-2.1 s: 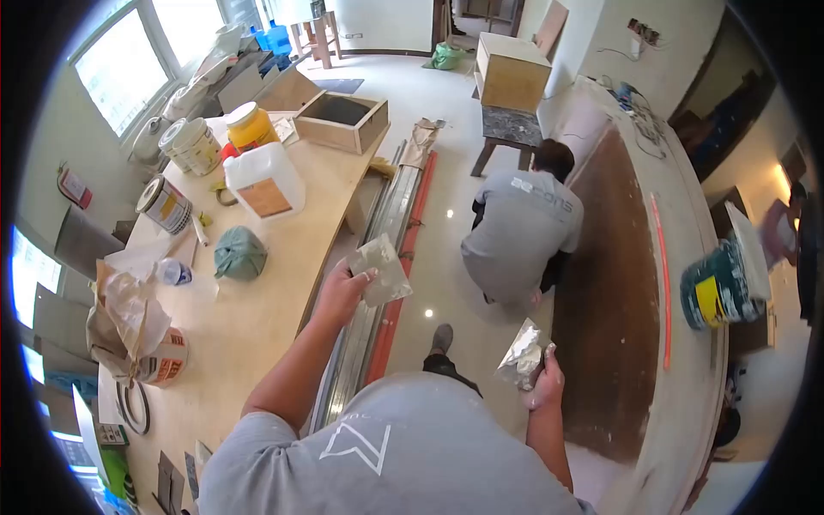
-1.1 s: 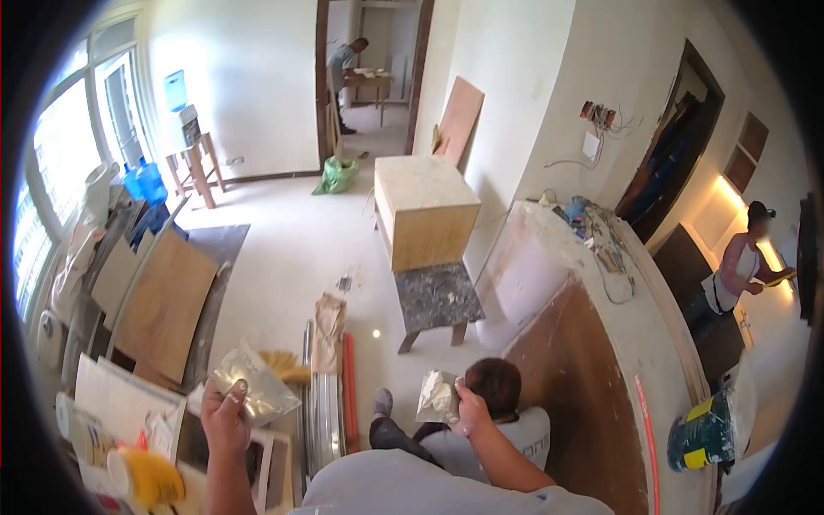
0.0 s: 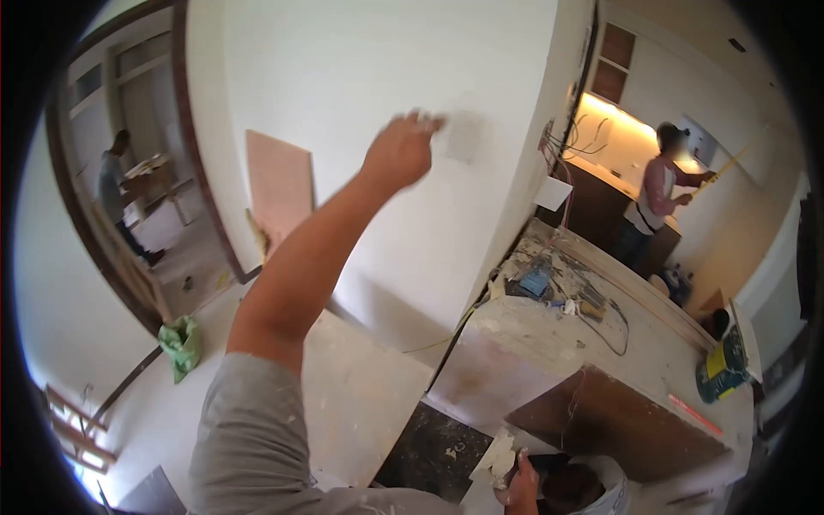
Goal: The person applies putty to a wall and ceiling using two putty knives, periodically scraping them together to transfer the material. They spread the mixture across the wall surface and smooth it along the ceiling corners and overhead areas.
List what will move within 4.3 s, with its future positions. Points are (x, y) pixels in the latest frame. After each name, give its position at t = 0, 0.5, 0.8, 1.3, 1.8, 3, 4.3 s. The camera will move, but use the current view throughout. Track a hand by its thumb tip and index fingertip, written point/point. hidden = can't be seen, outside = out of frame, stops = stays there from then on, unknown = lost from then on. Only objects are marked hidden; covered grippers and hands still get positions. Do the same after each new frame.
flat metal putty knife: (427, 122) (454, 144) (462, 188) (463, 184) (454, 184) (419, 86) (439, 120)
metal putty knife heaped with putty: (497, 460) (490, 490) (496, 495) (477, 494) (431, 509) (451, 495) (448, 492)
left hand: (420, 135)/(439, 122) (454, 157)/(472, 147) (463, 199)/(479, 189) (463, 199)/(480, 189) (458, 200)/(472, 184) (423, 106)/(438, 93) (434, 130)/(447, 115)
right hand: (525, 452)/(509, 447) (511, 489)/(501, 481) (514, 497)/(503, 487) (496, 497)/(487, 487) outside/(437, 508) (471, 499)/(466, 488) (473, 494)/(465, 481)

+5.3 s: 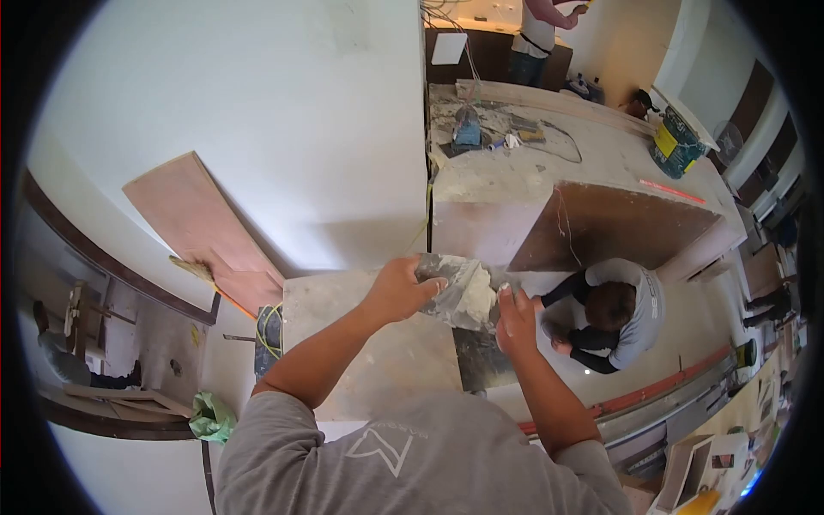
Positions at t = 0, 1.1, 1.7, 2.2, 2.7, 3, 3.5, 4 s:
flat metal putty knife: (444, 282) (358, 51) (322, 35) (329, 52) (326, 2) outside (283, 51) outside
metal putty knife heaped with putty: (478, 297) (519, 337) (516, 334) (513, 338) (509, 336) (508, 334) (515, 339) (506, 340)
left hand: (441, 285)/(433, 272) (346, 58)/(344, 55) (320, 33)/(303, 37) (316, 66)/(315, 61) (315, 7)/outside outside (285, 55)/(270, 52) outside
right hand: (504, 289)/(496, 290) (540, 333)/(528, 327) (536, 332)/(525, 325) (533, 332)/(519, 327) (531, 331)/(520, 327) (529, 327)/(518, 323) (533, 333)/(520, 327) (525, 332)/(510, 326)

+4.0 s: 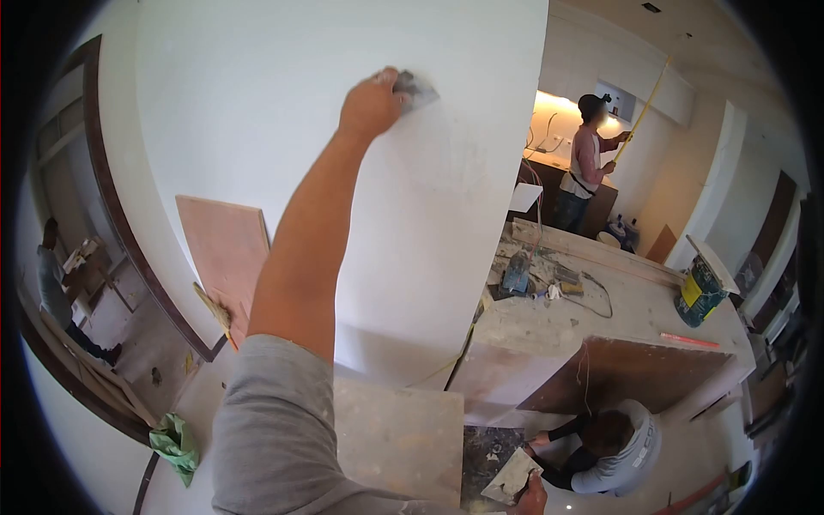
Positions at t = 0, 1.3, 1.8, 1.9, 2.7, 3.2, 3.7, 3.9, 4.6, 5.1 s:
flat metal putty knife: (413, 91) (438, 264) (471, 435) (442, 430) (473, 435) (439, 234) (429, 144) (464, 220) (501, 62) (468, 241)
metal putty knife heaped with putty: (514, 478) (514, 456) (519, 420) (529, 423) (494, 452) (504, 456) (517, 464) (514, 465) (514, 464) (514, 471)
left hand: (402, 93)/(395, 80) (428, 277)/(440, 265) (453, 447)/(470, 444) (432, 433)/(439, 426) (475, 440)/(453, 417) (447, 232)/(419, 228) (436, 155)/(420, 143) (458, 226)/(458, 211) (495, 68)/(513, 59) (461, 253)/(473, 244)
right hand: (533, 473)/(520, 466) (540, 450)/(525, 439) (546, 414)/(527, 406) (558, 414)/(538, 406) (521, 441)/(504, 439) (529, 449)/(516, 448) (541, 458)/(530, 453) (534, 460)/(523, 455) (537, 459)/(526, 454) (538, 467)/(528, 461)

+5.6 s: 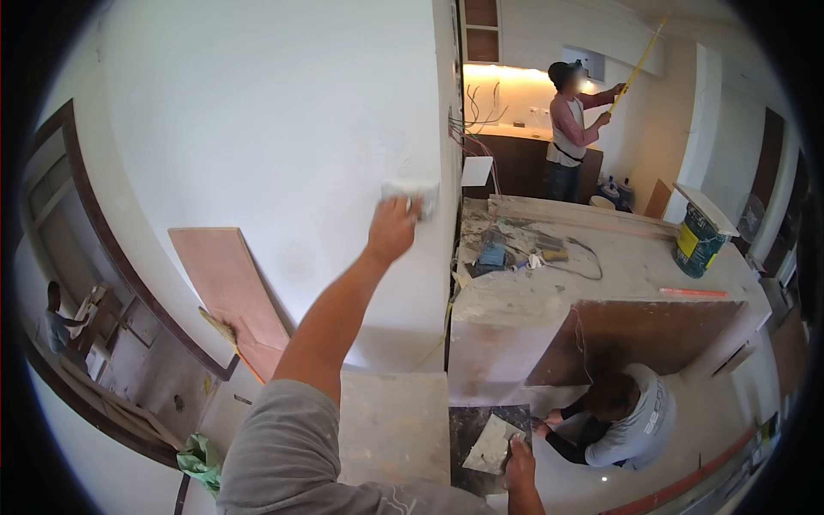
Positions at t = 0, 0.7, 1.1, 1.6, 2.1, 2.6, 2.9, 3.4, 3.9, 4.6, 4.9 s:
flat metal putty knife: (409, 198) (449, 406) (433, 407) (433, 417) (436, 419) (444, 423) (376, 297) (343, 160) (333, 97) (341, 126) (354, 125)
metal putty knife heaped with putty: (494, 445) (474, 430) (520, 415) (522, 426) (502, 436) (484, 432) (528, 418) (512, 434) (502, 429) (511, 439) (504, 437)
left hand: (411, 216)/(420, 197) (453, 390)/(456, 394) (430, 399)/(424, 393) (431, 423)/(437, 409) (432, 412)/(431, 404) (424, 442)/(449, 442) (380, 308)/(392, 295) (338, 177)/(346, 162) (316, 109)/(329, 94) (326, 139)/(334, 128) (341, 142)/(354, 123)
right hand: (515, 438)/(505, 431) (500, 409)/(482, 405) (552, 408)/(533, 402) (551, 421)/(533, 412) (530, 429)/(512, 424) (511, 421)/(496, 420) (551, 415)/(538, 405) (536, 429)/(521, 423) (523, 420)/(509, 415) (534, 432)/(520, 427) (525, 430)/(512, 424)

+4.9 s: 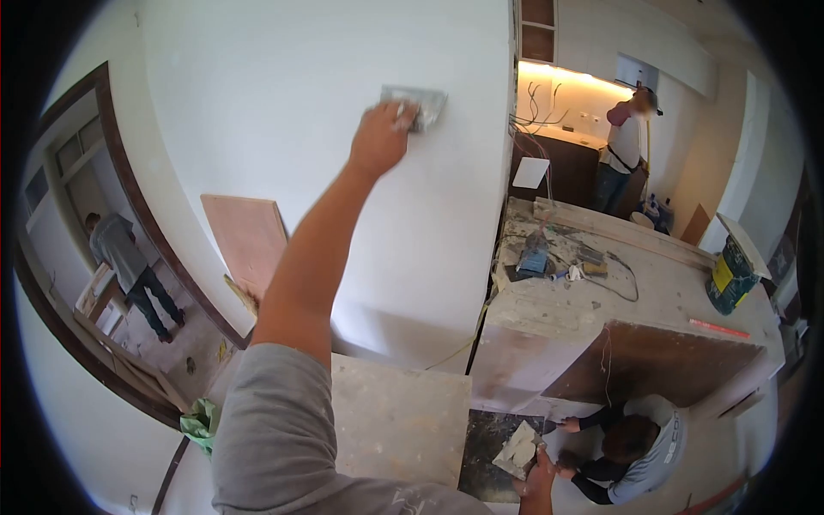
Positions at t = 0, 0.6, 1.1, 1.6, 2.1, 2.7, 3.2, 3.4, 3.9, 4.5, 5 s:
flat metal putty knife: (415, 108) (371, 191) (499, 220) (566, 438) (528, 438) (506, 451) (559, 429) (586, 421) (580, 397) (471, 102) (465, 197)
metal putty knife heaped with putty: (519, 451) (537, 463) (549, 459) (582, 423) (549, 472) (559, 465) (619, 424) (630, 415) (596, 392) (612, 394) (603, 408)
left hand: (399, 124)/(415, 107) (378, 209)/(369, 192) (509, 246)/(498, 220) (547, 460)/(565, 441) (532, 435)/(537, 438) (507, 452)/(504, 441) (556, 443)/(542, 422) (575, 433)/(590, 419) (565, 413)/(583, 409) (456, 111)/(475, 97) (464, 220)/(477, 200)
right hand: (541, 447)/(529, 440) (558, 459)/(548, 452) (570, 456)/(559, 450) (600, 422)/(589, 412) (581, 463)/(561, 462) (586, 457)/(566, 456) (641, 411)/(627, 411) (649, 399)/(636, 402) (618, 376)/(603, 378) (630, 387)/(620, 385) (621, 405)/(609, 400)

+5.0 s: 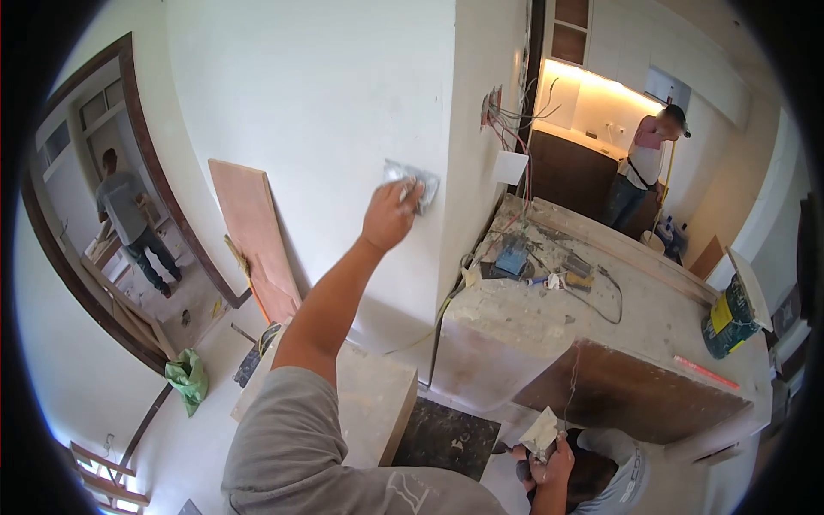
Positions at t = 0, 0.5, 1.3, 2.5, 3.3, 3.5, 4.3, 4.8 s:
flat metal putty knife: (411, 184) (418, 75) (401, 125) (503, 428) (463, 107) (446, 199) (487, 444) (434, 469)
metal putty knife heaped with putty: (542, 433) (526, 439) (535, 454) (534, 429) (561, 477) (567, 481) (533, 469) (475, 457)
left hand: (409, 206)/(422, 187) (410, 93)/(428, 74) (387, 147)/(403, 127) (497, 432)/(514, 413) (460, 117)/(449, 117) (448, 204)/(438, 202) (478, 456)/(475, 441) (411, 480)/(436, 474)
right hand: (561, 435)/(551, 426) (549, 438)/(537, 430) (558, 456)/(544, 445) (561, 432)/(551, 421) (578, 480)/(571, 467) (583, 485)/(575, 471) (554, 471)/(547, 463) (498, 459)/(483, 451)

